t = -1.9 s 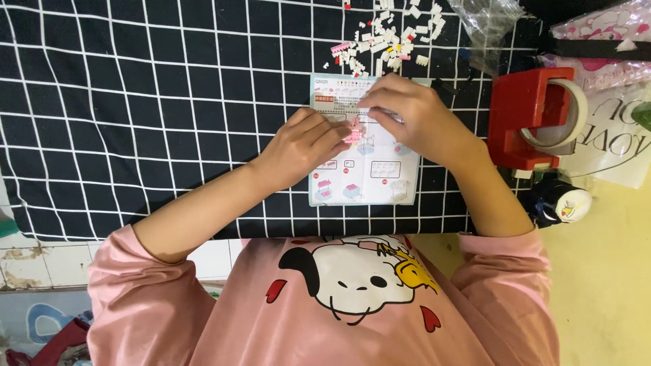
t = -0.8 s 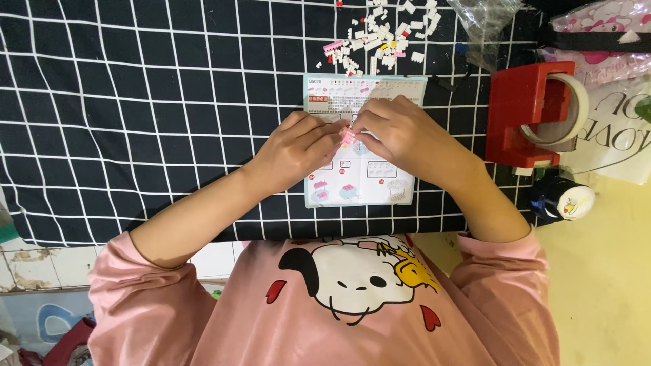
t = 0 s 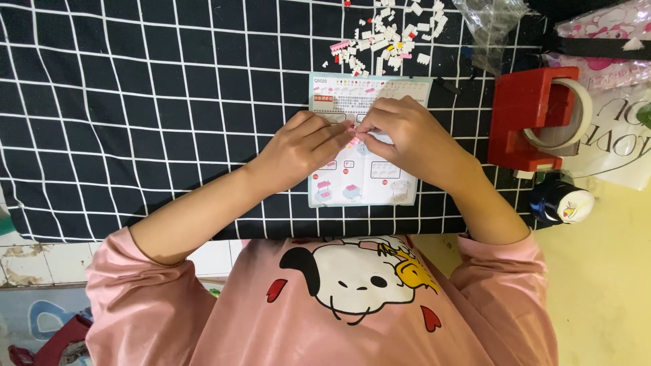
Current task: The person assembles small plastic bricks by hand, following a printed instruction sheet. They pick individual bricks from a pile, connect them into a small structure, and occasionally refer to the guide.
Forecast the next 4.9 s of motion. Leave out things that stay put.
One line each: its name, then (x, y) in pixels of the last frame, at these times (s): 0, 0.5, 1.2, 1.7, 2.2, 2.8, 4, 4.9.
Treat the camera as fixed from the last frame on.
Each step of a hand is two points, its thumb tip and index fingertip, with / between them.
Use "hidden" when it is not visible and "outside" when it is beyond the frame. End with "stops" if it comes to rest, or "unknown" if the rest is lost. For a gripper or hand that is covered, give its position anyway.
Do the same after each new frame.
left hand: (346, 142)/(351, 137) (342, 142)/(351, 136) (343, 145)/(355, 136) (342, 138)/(352, 124) (346, 144)/(348, 121) (345, 142)/(347, 128) (347, 144)/(347, 138) (347, 143)/(345, 136)
right hand: (360, 135)/(362, 137) (366, 134)/(361, 134) (363, 131)/(358, 131) (370, 109)/(361, 112) (358, 117)/(359, 119) (354, 130)/(356, 136) (359, 128)/(353, 132) (372, 122)/(365, 118)

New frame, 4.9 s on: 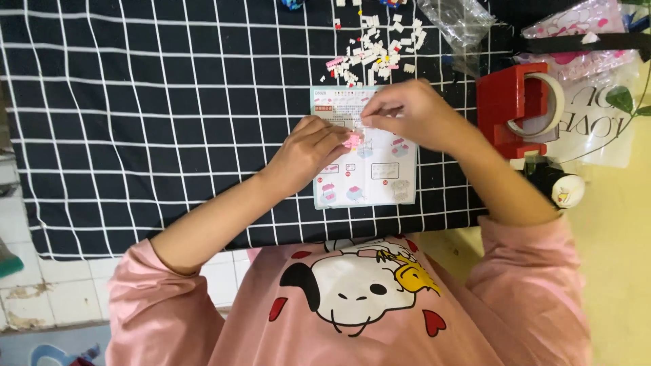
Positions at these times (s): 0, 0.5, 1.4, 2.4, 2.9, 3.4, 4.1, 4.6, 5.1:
pink brick figure: (353, 140) (354, 135) (356, 135) (342, 125) (333, 125) (333, 125) (333, 125) (300, 82) (297, 46)
printed instruction sheet: (365, 148) (365, 148) (365, 148) (365, 148) (365, 148) (354, 137) (353, 147) (352, 151) (356, 158)
left hand: (349, 145)/(347, 139) (352, 145)/(353, 140) (351, 147)/(351, 138) (336, 134)/(335, 121) (337, 147)/(326, 113) (320, 193)/(328, 98) (321, 202)/(334, 102) (303, 95)/(293, 48) (299, 63)/(291, 27)
right hand: (370, 124)/(364, 121) (359, 141)/(355, 136) (359, 144)/(352, 132) (381, 119)/(375, 112) (404, 166)/(390, 143) (383, 178)/(379, 134) (369, 152)/(369, 97) (375, 170)/(378, 116) (380, 176)/(379, 125)

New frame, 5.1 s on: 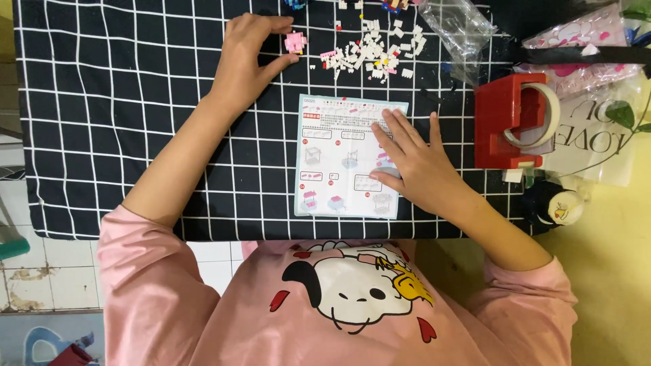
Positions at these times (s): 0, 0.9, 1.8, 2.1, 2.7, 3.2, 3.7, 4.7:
printed instruction sheet: (350, 158) (353, 148) (352, 154) (359, 147) (357, 143) (359, 142) (353, 137) (352, 136)
left hand: (298, 58)/(290, 22) (325, 185)/(331, 122) (330, 189)/(337, 122) (338, 182)/(343, 113) (310, 132)/(293, 133) (318, 157)/(321, 114) (312, 151)/(315, 106) (289, 121)/(260, 132)
right hand: (372, 176)/(373, 124) (373, 161)/(373, 116) (392, 86)/(394, 90) (376, 82)/(377, 83) (402, 84)/(401, 89) (387, 98)/(388, 96) (390, 97)/(389, 89) (428, 75)/(426, 86)

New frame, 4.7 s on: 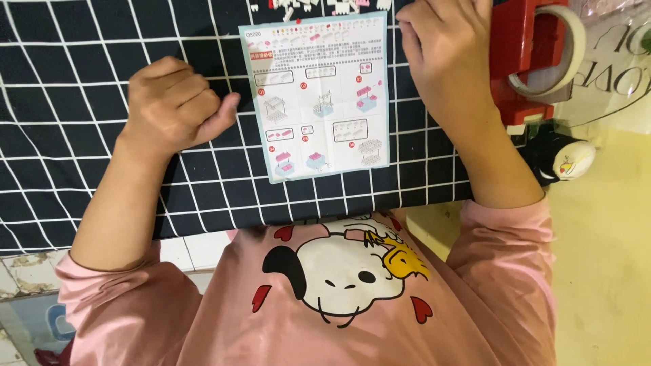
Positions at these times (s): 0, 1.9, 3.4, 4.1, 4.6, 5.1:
narrow white brick: hidden hidden hidden (298, 90) (341, 63) (341, 63)
left hand: (237, 92)/(203, 110) (280, 114)/(268, 82) (278, 115)/(269, 85) (276, 118)/(266, 90) stops
right hand: (410, 9)/(408, 25) (348, 28)/(357, 29) (334, 64)/(315, 59) (316, 81)/(309, 85) (371, 24)/(349, 26) outside

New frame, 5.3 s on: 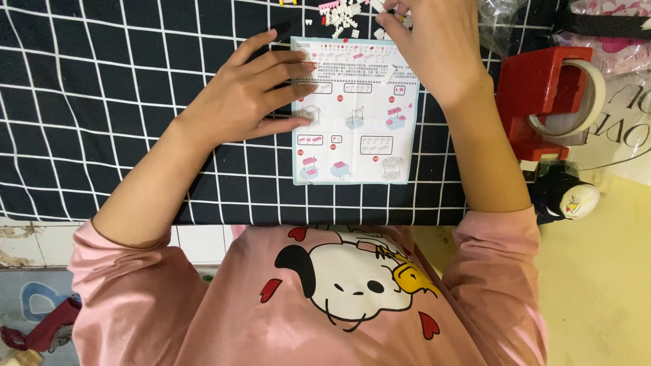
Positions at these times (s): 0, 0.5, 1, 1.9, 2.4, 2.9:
wide white brick: (377, 5) (381, 28) (373, 54) stops
right hand: (385, 11)/(399, 12) (391, 30)/(396, 35) (386, 54)/(390, 52) (398, 68)/(395, 66) (398, 68)/(404, 77) (393, 73)/(401, 78)

